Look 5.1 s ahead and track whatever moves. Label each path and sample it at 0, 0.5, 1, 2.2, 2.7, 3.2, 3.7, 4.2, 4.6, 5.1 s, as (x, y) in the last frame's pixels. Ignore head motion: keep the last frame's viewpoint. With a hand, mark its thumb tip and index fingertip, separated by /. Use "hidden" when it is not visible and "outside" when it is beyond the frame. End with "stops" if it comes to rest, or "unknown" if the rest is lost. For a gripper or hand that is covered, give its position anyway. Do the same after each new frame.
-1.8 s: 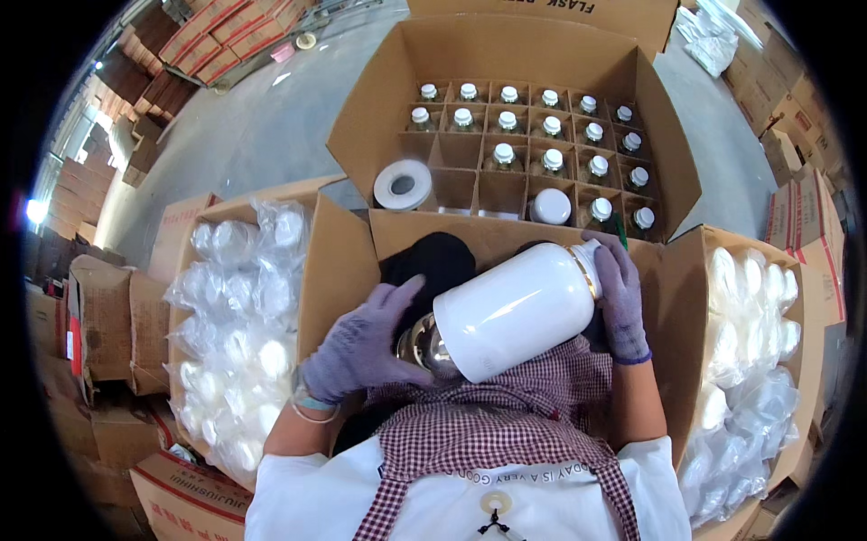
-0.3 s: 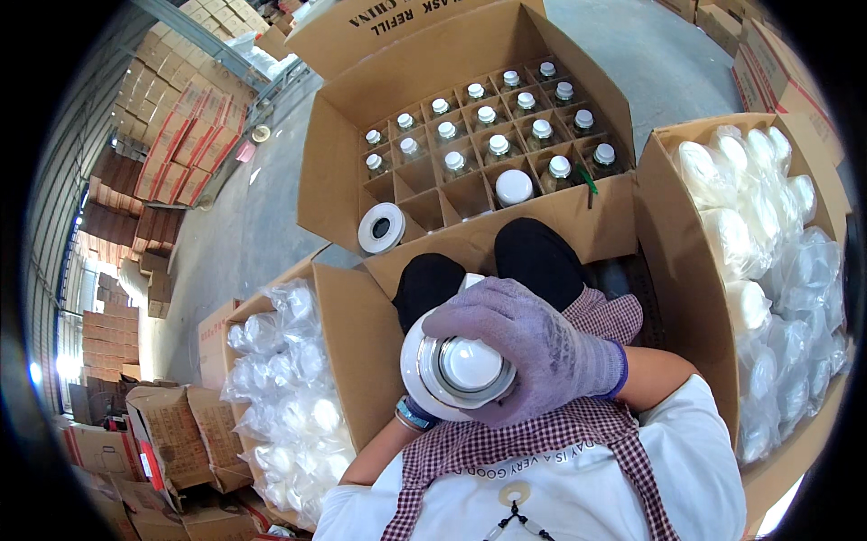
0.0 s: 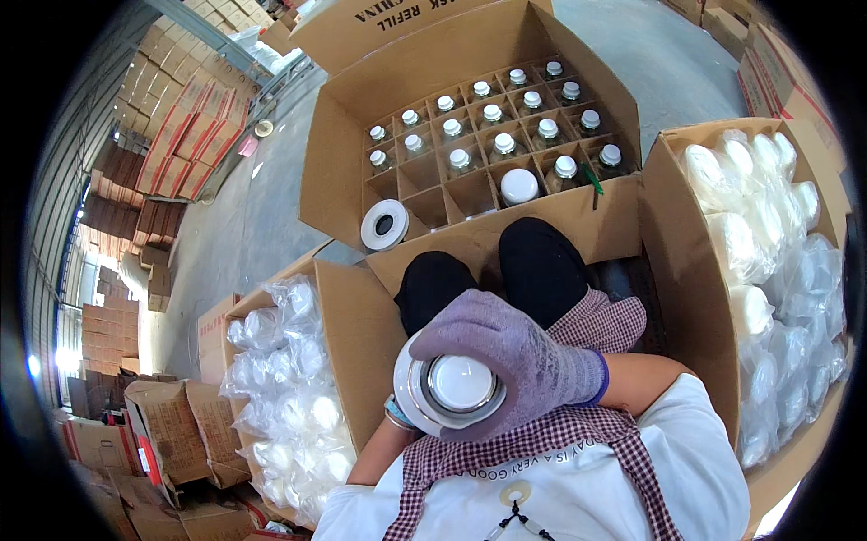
white flask shell with handle: (444, 387) (391, 318) (380, 303) (479, 309) (482, 325) (484, 332) (487, 316) (477, 300) (474, 299) (481, 311)
silver glass flask liner: (459, 384) (393, 282) hidden (474, 297) (471, 307) hidden hidden hidden hidden hidden
white flask cup lid: (519, 187) (519, 187) (443, 271) hidden hidden hidden hidden (499, 359) (496, 354) hidden
white flask base with black center: (385, 225) (385, 225) (385, 225) (380, 229) (398, 253) (412, 247) (470, 262) (459, 247) (458, 241) (448, 245)
right hand: (449, 428)/(422, 350) (450, 208)/(457, 185) (484, 284)/(429, 254) (480, 225)/(472, 195) (428, 272)/(431, 252) (431, 274)/(442, 226) (494, 279)/(481, 259) (483, 248)/(475, 243) (484, 256)/(477, 254) (477, 265)/(460, 256)

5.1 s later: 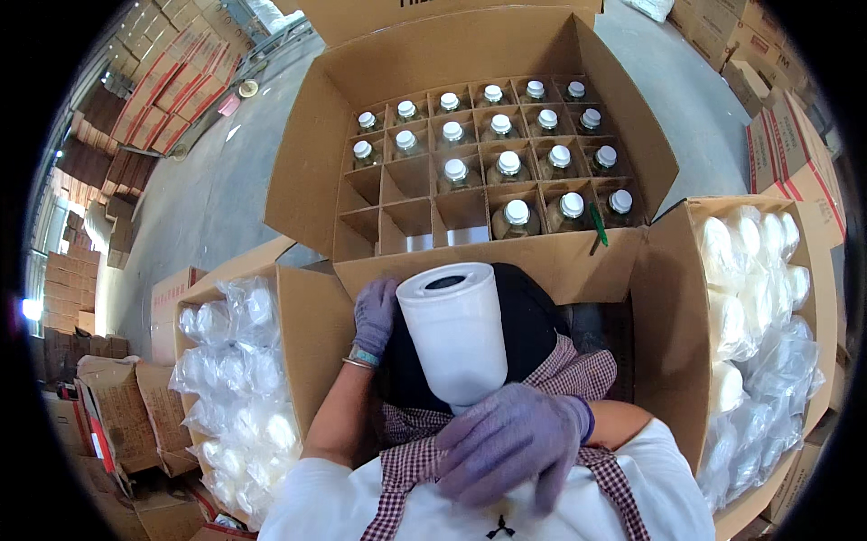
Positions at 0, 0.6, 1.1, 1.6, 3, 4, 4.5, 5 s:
white flask shell with handle: (457, 338) (488, 377) (504, 376) (484, 410) (505, 373) (468, 367) stops
white flask cup lid: hidden hidden (442, 409) hidden (449, 404) (456, 291) stops
white flask base with black center: (444, 281) (476, 320) (551, 330) (530, 398) (557, 329) hidden hidden hidden
clear plastic bag: (217, 322) (217, 322) (217, 322) (217, 322) (217, 322) (212, 297) (294, 79) (420, 143)
left hand: (397, 287)/(392, 280) (453, 360)/(456, 326) (531, 425)/(507, 345) (465, 433)/(502, 358) (521, 415)/(506, 359) (190, 285)/(195, 291) (194, 89)/(230, 50) (396, 216)/(366, 184)
right hand: (475, 314)/(454, 294) (466, 355)/(460, 301) (511, 309)/(505, 302) (515, 421)/(486, 349) (561, 336)/(575, 329) (543, 274)/(534, 268) (383, 184)/(373, 133) (403, 176)/(401, 161)

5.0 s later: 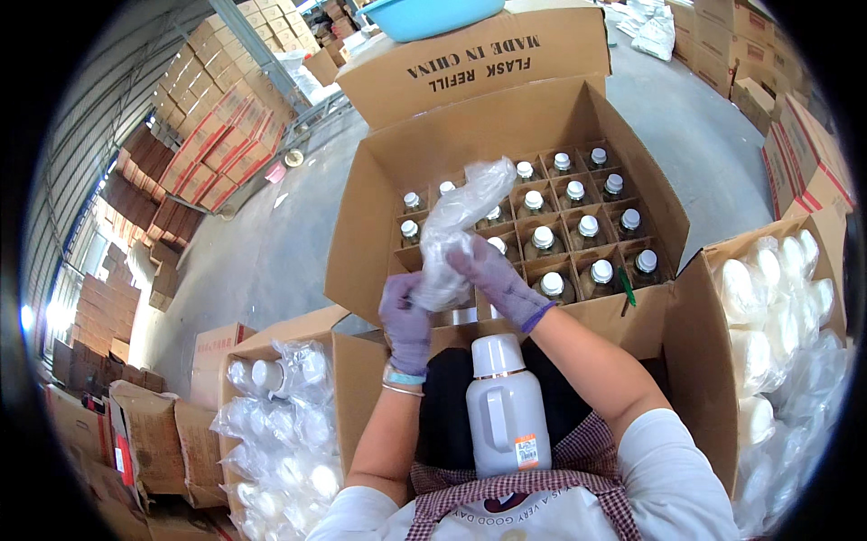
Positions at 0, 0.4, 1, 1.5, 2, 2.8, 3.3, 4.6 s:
white flask shell with handle: (508, 422) (508, 422) (508, 422) (449, 434) (254, 366) (285, 375) stops
white flask cup lid: (497, 356) (497, 356) (497, 356) (431, 361) (247, 323) (307, 366) hidden hidden
clear plastic bag: (458, 227) (475, 294) (496, 415) (443, 420) (243, 352) (282, 366) stops
white flask shell with handle: (280, 379) (280, 379) (280, 379) (280, 379) (280, 379) (280, 379) (234, 378) (408, 374)
white flask cup lid: (266, 375) (266, 375) (266, 375) (266, 375) (266, 375) (266, 375) (233, 332) (552, 282)
left hand: (440, 293)/(412, 265) (454, 323)/(447, 324) (462, 497)/(459, 489) (418, 432)/(426, 407) (259, 375)/(241, 366) (274, 397)/(269, 393) (232, 381)/(225, 377) (354, 415)/(365, 385)
right hand: (445, 258)/(443, 244) (524, 322)/(519, 307) (557, 492)/(557, 483) (527, 492)/(518, 486) (493, 483)/(480, 467) (521, 454)/(511, 438) (506, 440)/(490, 418) (539, 287)/(545, 254)

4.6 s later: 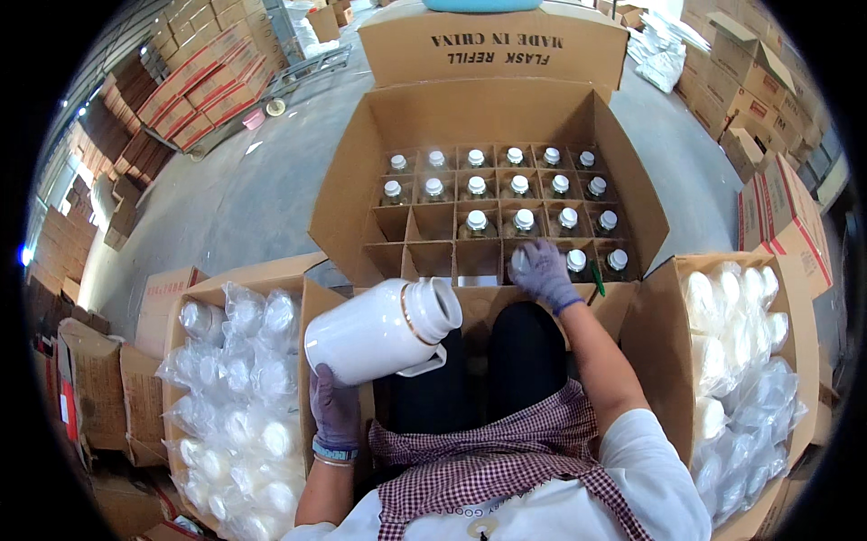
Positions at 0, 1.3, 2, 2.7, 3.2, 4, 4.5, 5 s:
white flask shell with handle: (375, 333) (435, 352) (593, 281) (560, 318) (473, 401) (415, 415) (436, 461) (382, 370)
white flask base with black center: (313, 352) (358, 345) (426, 256) stops
silver glass flask liner: (477, 225) (477, 225) (472, 225) (449, 337) (471, 371) (500, 415) (495, 480) (431, 366)
left hand: (318, 369)/(329, 340) (365, 349)/(361, 331) (473, 229)/(456, 210) (450, 349)/(408, 239) (424, 441)/(412, 400) (458, 440)/(438, 372) unknown
right hand: (513, 265)/(523, 235) (509, 382)/(515, 330) (635, 330)/(659, 304) (655, 308)/(647, 279) (533, 354)/(530, 335) (473, 458)/(498, 391) (462, 515)/(437, 462) (461, 286)/(461, 246)

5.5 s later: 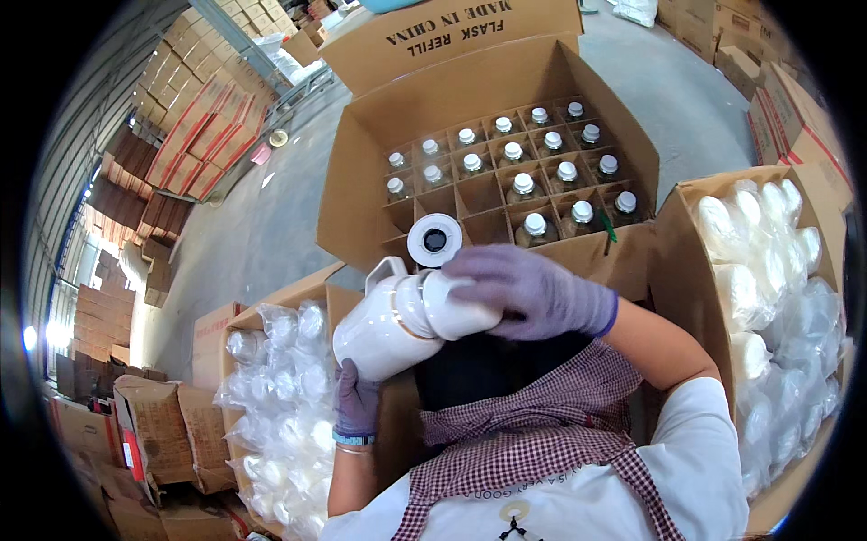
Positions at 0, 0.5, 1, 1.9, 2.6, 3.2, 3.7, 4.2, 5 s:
white flask shell with handle: (387, 331) (387, 321) (405, 319) (499, 355) (499, 355) (498, 345) (509, 356) (496, 346) (543, 355)
white flask cup lid: (458, 303) (502, 348) (495, 338) hidden hidden hidden hidden hidden hidden
white flask base with black center: (435, 239) (435, 239) (435, 239) (421, 229) (451, 268) (486, 294) (487, 297) (474, 294) (540, 328)
left hand: (346, 362)/(354, 336) (334, 367)/(327, 341) (356, 330)/(350, 317) (425, 241)/(420, 234) (434, 314)/(449, 288) (474, 318)/(477, 295) (493, 330)/(500, 304) (481, 283)/(473, 257) (507, 389)/(506, 338)
right hand: (489, 326)/(456, 282) (538, 301)/(469, 350) (528, 314)/(535, 279) (519, 293)/(511, 264) (461, 292)/(475, 237) (508, 303)/(496, 289) (512, 276)/(493, 289) (511, 321)/(493, 303) (526, 336)/(504, 311)

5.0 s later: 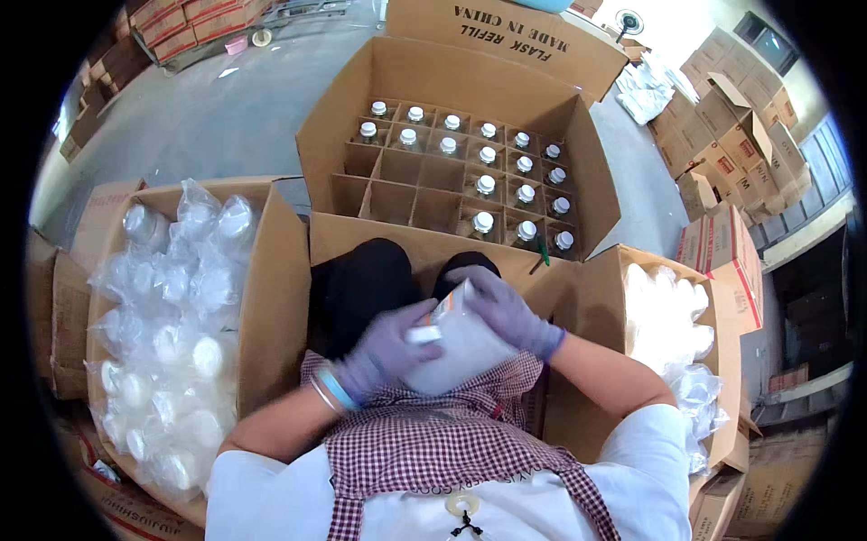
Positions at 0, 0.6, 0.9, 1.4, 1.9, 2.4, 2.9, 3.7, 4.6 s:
white flask shell with handle: (458, 341) (455, 354) (442, 325) (429, 348) (431, 368) (454, 324) (424, 339) (430, 331) (430, 331)
white flask base with black center: (485, 308) (476, 309) (465, 281) (456, 328) (468, 368) (493, 291) hidden hidden hidden
thin green tool: (543, 252) (543, 252) (542, 263) (568, 239) (562, 238) (556, 238) (547, 244) (549, 256) (549, 256)
clear plastic bag: (144, 225) (144, 225) (144, 225) (144, 225) (144, 225) (144, 225) (144, 225) (127, 180) (480, 96)
left hand: (435, 358)/(440, 310) (440, 365)/(427, 310) (425, 346)/(405, 290) (393, 333)/(421, 303) (414, 340)/(450, 321) (436, 329)/(430, 295) (442, 368)/(450, 352) (101, 155)/(112, 165) (417, 157)/(398, 117)
right hand: (466, 313)/(452, 283) (464, 332)/(453, 282) (525, 234)/(537, 230) (544, 258)/(552, 238) (507, 375)/(497, 368) (537, 255)/(539, 264) (541, 247)/(556, 241) (568, 251)/(567, 238) (439, 177)/(458, 148)

